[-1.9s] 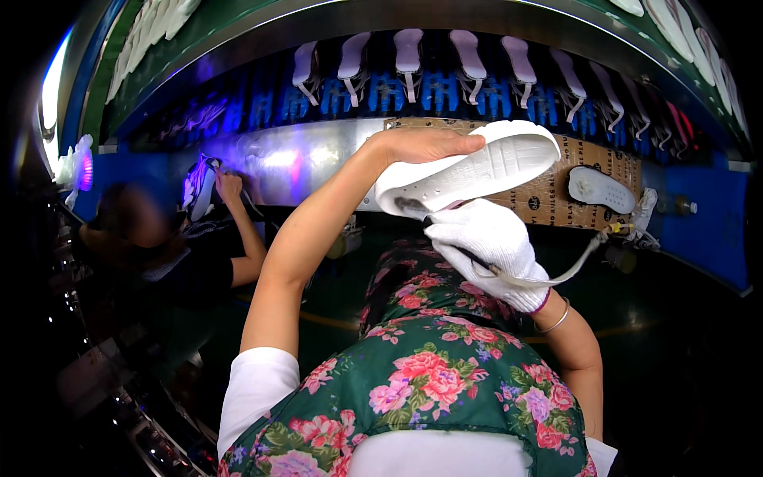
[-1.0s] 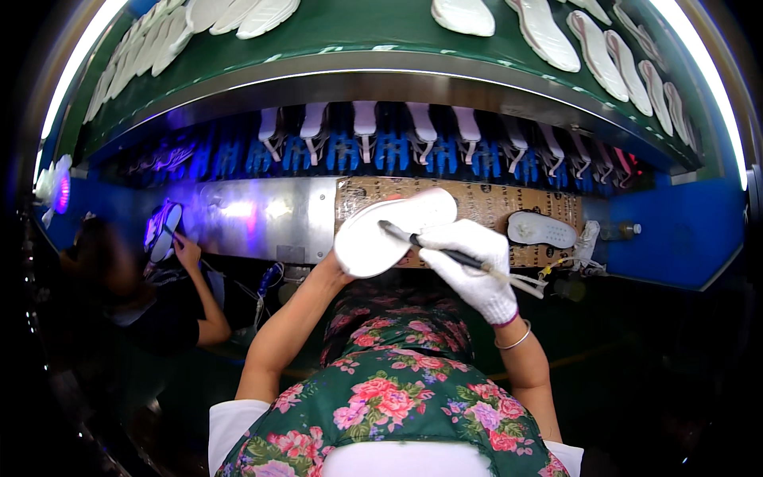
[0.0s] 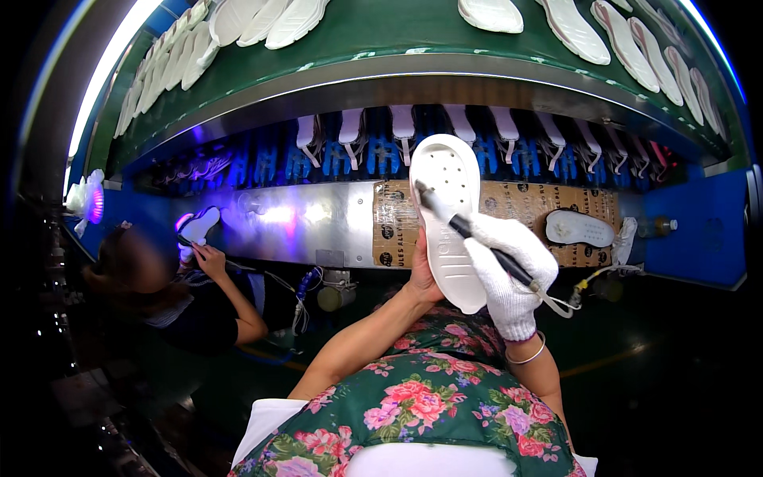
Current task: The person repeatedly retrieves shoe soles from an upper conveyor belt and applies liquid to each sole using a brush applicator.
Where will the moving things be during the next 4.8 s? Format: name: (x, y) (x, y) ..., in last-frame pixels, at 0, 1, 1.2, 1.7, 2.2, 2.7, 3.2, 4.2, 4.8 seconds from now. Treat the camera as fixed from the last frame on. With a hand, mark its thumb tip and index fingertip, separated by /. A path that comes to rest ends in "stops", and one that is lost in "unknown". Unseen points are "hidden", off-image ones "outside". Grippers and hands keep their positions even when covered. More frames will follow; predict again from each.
brush applicator with hose: (471, 235) (449, 240) (442, 262) (426, 286) (426, 287) (442, 261) (505, 248) (462, 244) (436, 255)
white sole with pink trim: (451, 222) (409, 177) (411, 173) (448, 173) (466, 194) (441, 169) (380, 191) (410, 14) (410, 14)
white sole with pink trim: hidden hidden hidden hidden hidden (300, 30) (300, 30) (288, 41) (360, 255)
left hand: (416, 226)/(463, 210) (364, 185)/(438, 169) (358, 182)/(440, 165) (375, 170)/(456, 165) (388, 175)/(467, 182) (384, 159)/(448, 159) (321, 233)/(426, 185) (293, 50)/(282, 44) (318, 189)/(340, 185)
right hand: (473, 247)/(478, 229) (443, 260)/(442, 248) (438, 277)/(437, 261) (428, 296)/(425, 286) (431, 297)/(430, 284) (442, 271)/(441, 253) (507, 263)/(511, 242) (464, 244)/(464, 230) (447, 267)/(443, 248)

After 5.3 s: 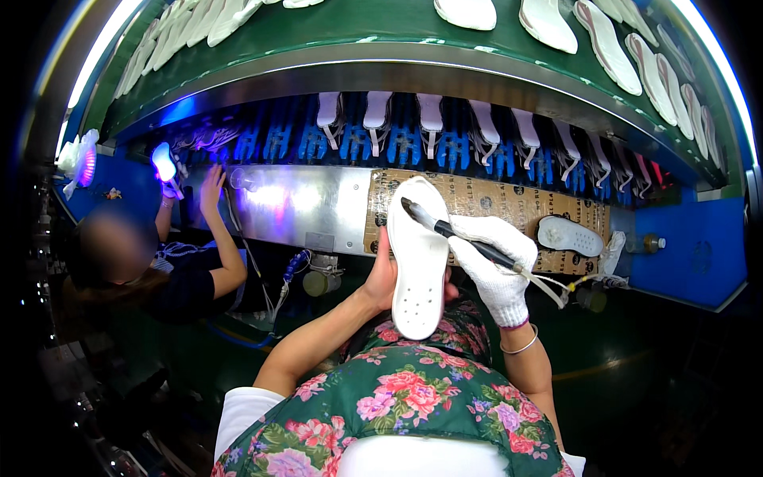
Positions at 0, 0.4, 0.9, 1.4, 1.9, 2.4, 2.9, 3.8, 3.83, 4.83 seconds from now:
brush applicator with hose: (453, 234) (447, 240) (441, 245) (419, 268) (423, 260) (411, 285) (440, 243) (464, 197) (468, 193) (445, 223)
white sole with pink trim: (418, 258) (440, 246) (414, 213) (390, 177) (406, 167) (438, 208) (434, 124) (433, 213) (438, 214) (409, 178)
left hand: (376, 226)/(452, 248) (397, 218)/(454, 217) (365, 189)/(428, 182) (333, 172)/(426, 177) (349, 143)/(436, 159) (437, 171)/(458, 184) (413, 68)/(472, 106) (381, 214)/(450, 204) (389, 215)/(450, 205) (362, 187)/(436, 170)
right hand: (454, 245)/(459, 224) (447, 249)/(444, 236) (444, 253)/(441, 236) (420, 279)/(412, 266) (421, 276)/(414, 267) (413, 294)/(408, 283) (453, 250)/(450, 236) (467, 217)/(475, 197) (470, 216)/(478, 198) (445, 241)/(452, 224)

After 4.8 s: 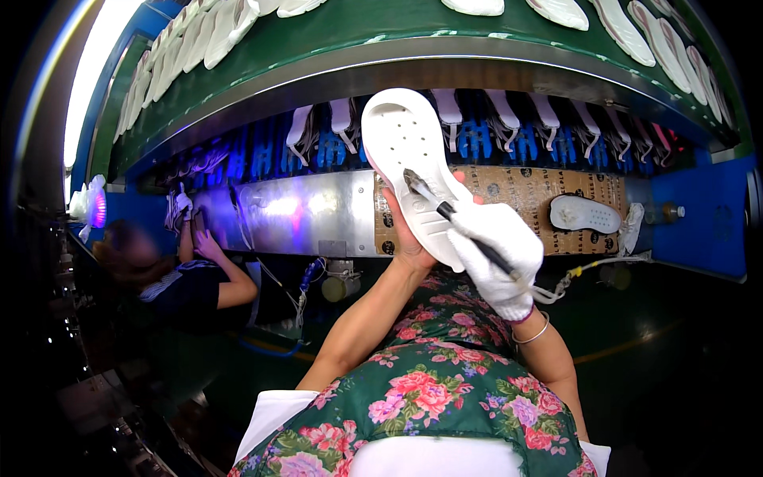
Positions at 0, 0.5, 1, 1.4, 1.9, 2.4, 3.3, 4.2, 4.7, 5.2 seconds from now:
brush applicator with hose: (455, 219) (446, 258) (425, 284) (420, 282) (423, 273) (457, 249) (477, 241) (469, 243) (465, 236) (456, 241)
white sole with pink trim: (416, 176) (419, 161) (462, 166) (476, 181) (435, 162) (390, 181) (374, 10) stops
left hand: (371, 191)/(444, 164) (360, 174)/(441, 151) (374, 154)/(461, 152) (399, 154)/(477, 165) (372, 147)/(448, 148) (323, 205)/(412, 165) (285, 50)/(294, 32) (237, 82)/(232, 82) (287, 22)/(282, 18) (245, 63)/(242, 61)
right hand: (458, 238)/(462, 221) (453, 255)/(452, 240) (430, 296)/(422, 284) (427, 297)/(421, 284) (432, 282)/(425, 264) (471, 261)/(470, 238) (477, 245)/(480, 231) (470, 248)/(480, 219) (463, 240)/(465, 231) (455, 245)/(455, 235)

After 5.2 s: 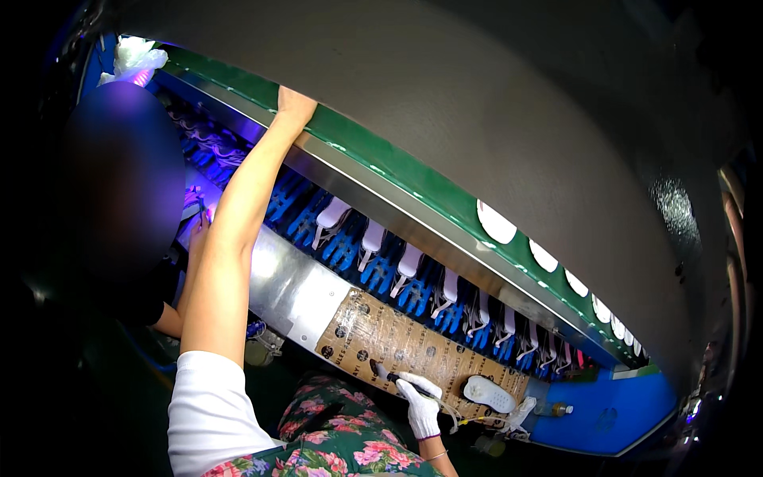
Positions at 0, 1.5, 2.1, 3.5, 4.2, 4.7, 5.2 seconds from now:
brush applicator with hose: (401, 382) (407, 371) (443, 369) (377, 394) (374, 395) (377, 394) (417, 379)
white sole with pink trim: hidden (369, 382) (409, 370) (366, 308) (406, 320) (401, 349) (382, 329)
left hand: (343, 119)/(341, 114) (356, 351)/(392, 369) (387, 343)/(426, 352) (330, 282)/(397, 315) (385, 276)/(427, 321) (424, 324)/(409, 336) (381, 284)/(401, 309)
right hand: (399, 384)/(401, 377) (407, 385)/(415, 371) (437, 376)/(445, 366) (372, 404)/(373, 399) (367, 405)/(368, 396) (374, 403)/(377, 394) (416, 385)/(420, 373)

